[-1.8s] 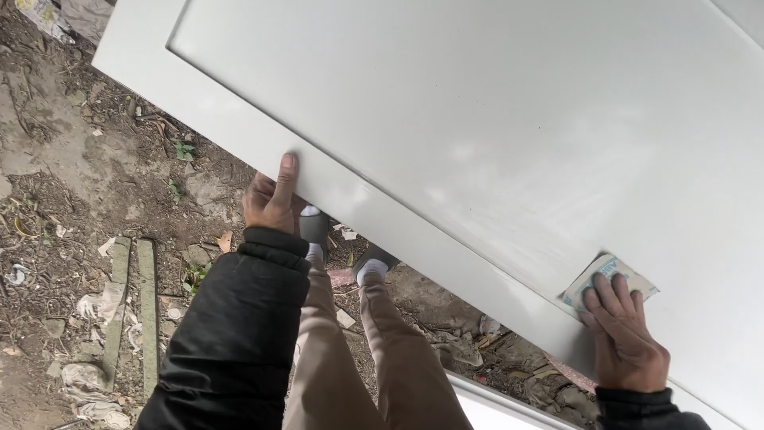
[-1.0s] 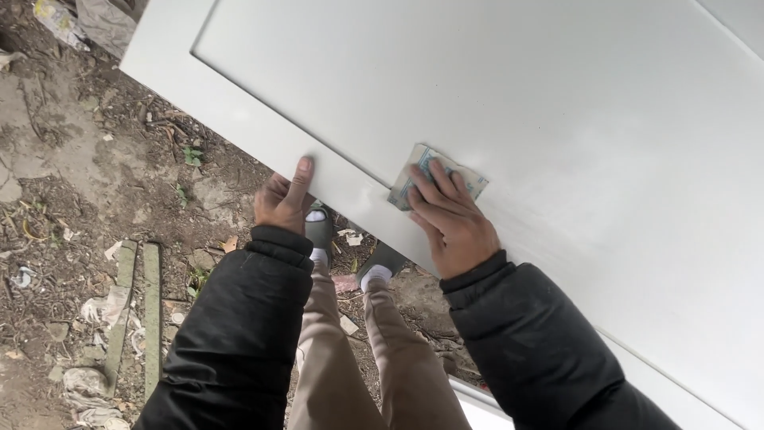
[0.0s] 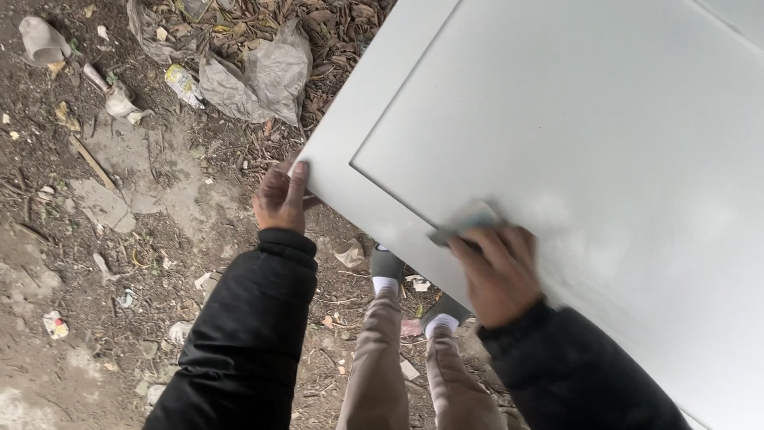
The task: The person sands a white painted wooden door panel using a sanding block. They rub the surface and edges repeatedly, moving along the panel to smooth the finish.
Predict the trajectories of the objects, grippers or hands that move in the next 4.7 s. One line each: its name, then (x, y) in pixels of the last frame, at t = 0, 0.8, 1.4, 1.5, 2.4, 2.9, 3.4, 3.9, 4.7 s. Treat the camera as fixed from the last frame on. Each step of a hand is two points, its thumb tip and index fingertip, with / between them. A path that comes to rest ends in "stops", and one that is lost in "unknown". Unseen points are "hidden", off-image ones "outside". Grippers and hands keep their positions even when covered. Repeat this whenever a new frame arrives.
folded sandpaper, reddish with blue-printed back: (469, 225) (440, 89) (423, 98) (402, 123) (417, 110) (418, 103) (401, 128) stops
left hand: (301, 162)/(303, 159) (307, 171)/(311, 172) (305, 174)/(309, 176) (305, 170)/(309, 173) (307, 165)/(311, 166) (309, 162)/(312, 164) stops
right hand: (449, 245)/(442, 238) (430, 110)/(423, 112) (401, 117)/(397, 125) (362, 151)/(364, 159) (393, 138)/(388, 143) (384, 129)/(380, 134) (370, 152)/(369, 160) (370, 145)/(370, 158) (364, 147)/(369, 159)

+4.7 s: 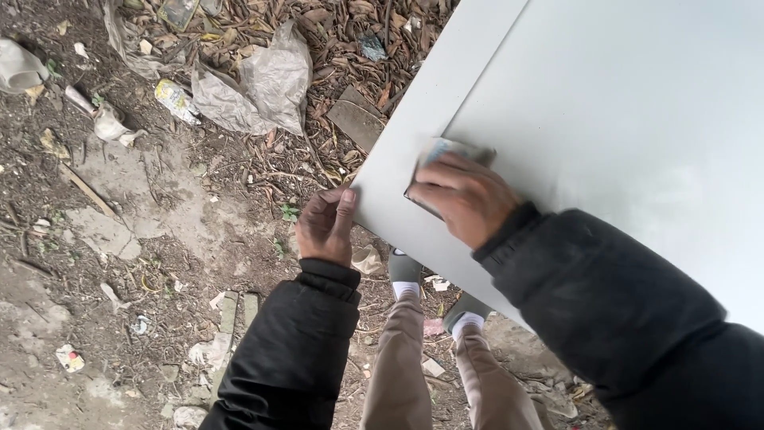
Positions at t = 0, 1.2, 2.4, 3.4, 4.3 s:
folded sandpaper, reddish with blue-printed back: (449, 161) hidden hidden hidden (556, 305)
left hand: (347, 194)/(350, 193) (351, 194)/(353, 193) (346, 197)/(347, 199) (343, 203)/(344, 204) (513, 288)/(501, 276)
right hand: (414, 185)/(419, 197) (421, 202)/(419, 203) (465, 235)/(459, 235) (412, 213)/(415, 217) (601, 286)/(584, 274)

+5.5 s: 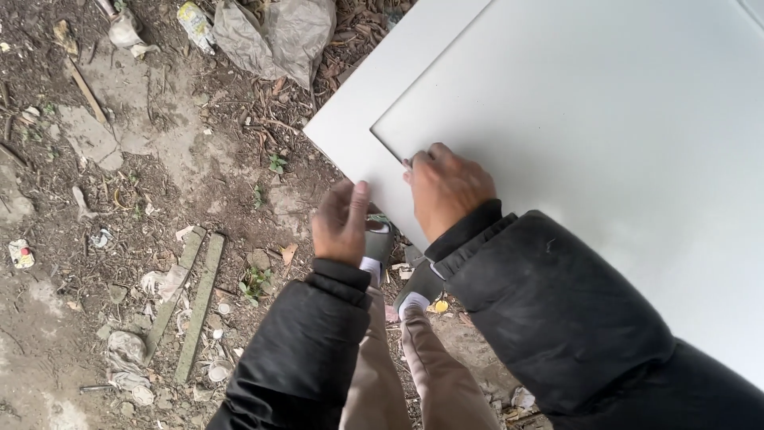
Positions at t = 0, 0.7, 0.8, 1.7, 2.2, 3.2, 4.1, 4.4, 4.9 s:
folded sandpaper, reddish with blue-printed back: (408, 164) (404, 156) (384, 139) (433, 190) (491, 236) (524, 273) (479, 219) (465, 203) (504, 248)
left hand: (363, 184)/(365, 189) (380, 196)/(380, 199) (378, 199)/(378, 202) (374, 197)/(372, 200) (369, 191)/(370, 194) (372, 183)/(374, 195) stops
right hand: (411, 176)/(417, 173) (397, 162)/(413, 169) (390, 143)/(397, 154) (435, 199)/(428, 196) (482, 243)/(494, 253) (520, 280)/(524, 281) (472, 227)/(481, 226) (459, 215)/(463, 215) (504, 260)/(496, 249)

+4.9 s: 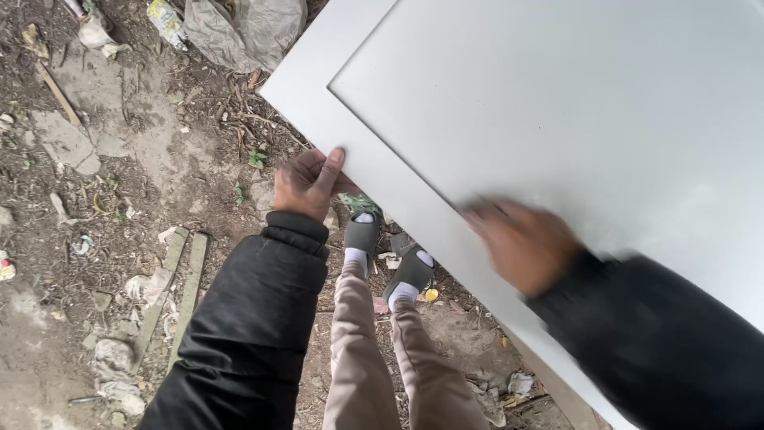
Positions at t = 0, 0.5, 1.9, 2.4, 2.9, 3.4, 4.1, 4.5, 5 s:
folded sandpaper, reddish with blue-printed back: (477, 210) (559, 288) hidden (456, 79) (341, 91) (397, 55) (435, 7) (466, 42) (500, 69)
left hand: (338, 149)/(342, 161) (339, 147)/(341, 155) (312, 129)/(315, 151) (271, 99)/(271, 95) (325, 62)/(326, 49) (320, 73)/(323, 53) (313, 91)/(315, 75) (335, 52)/(321, 26) (487, 44)/(467, 20)
right hand: (478, 222)/(470, 212) (555, 301)/(553, 293) (422, 189)/(429, 202) (434, 50)/(449, 73) (340, 79)/(343, 93) (399, 61)/(404, 55) (436, 10)/(443, 8) (471, 33)/(454, 37) (516, 75)/(515, 69)

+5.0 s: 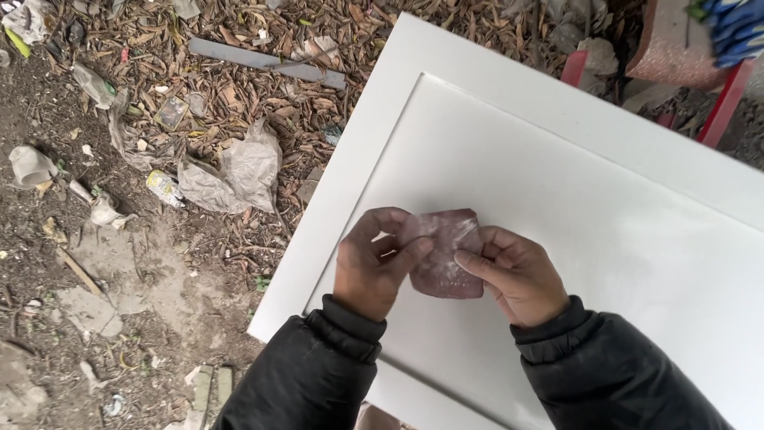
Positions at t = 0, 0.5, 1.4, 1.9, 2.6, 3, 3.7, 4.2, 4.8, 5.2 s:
folded sandpaper, reddish with blue-printed back: (444, 252) (580, 113) (445, 73) (473, 83) (475, 89) (495, 103) (520, 110) (521, 115) (562, 132) (552, 130)
left hand: (427, 241)/(407, 216) (370, 166)/(332, 150) (367, 168)/(333, 153) (363, 168)/(333, 151) (365, 165)/(335, 150) (368, 172)/(340, 153) (357, 173)/(327, 158) (361, 177)/(331, 162) (363, 181)/(329, 163) (363, 183)/(333, 164)
right hand: (458, 255)/(457, 245) (574, 145)/(582, 130) (435, 92)/(431, 87) (460, 104)/(451, 100) (479, 100)/(465, 100) (488, 115)/(482, 113) (513, 134)/(505, 131) (508, 140)/(496, 132) (542, 157)/(535, 151) (543, 155)/(537, 157)

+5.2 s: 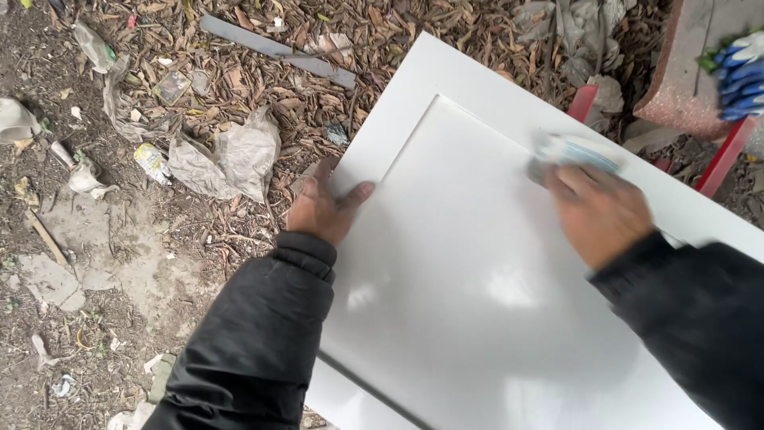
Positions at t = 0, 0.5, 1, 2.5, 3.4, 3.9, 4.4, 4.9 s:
folded sandpaper, reddish with blue-printed back: (572, 159) (584, 165) (530, 130) (615, 200) (559, 153) (673, 231) (674, 224) (694, 241)
left hand: (370, 187)/(340, 164) (372, 183)/(338, 163) (374, 182)/(337, 161) (350, 188)/(318, 169) (366, 185)/(335, 165) (365, 180)/(338, 160) stops
right hand: (559, 183)/(552, 184) (576, 184)/(562, 176) (529, 144)/(512, 141) (600, 223)/(594, 224) (547, 163)/(539, 161) (663, 247)/(643, 226) (644, 232)/(635, 218) (663, 253)/(662, 245)

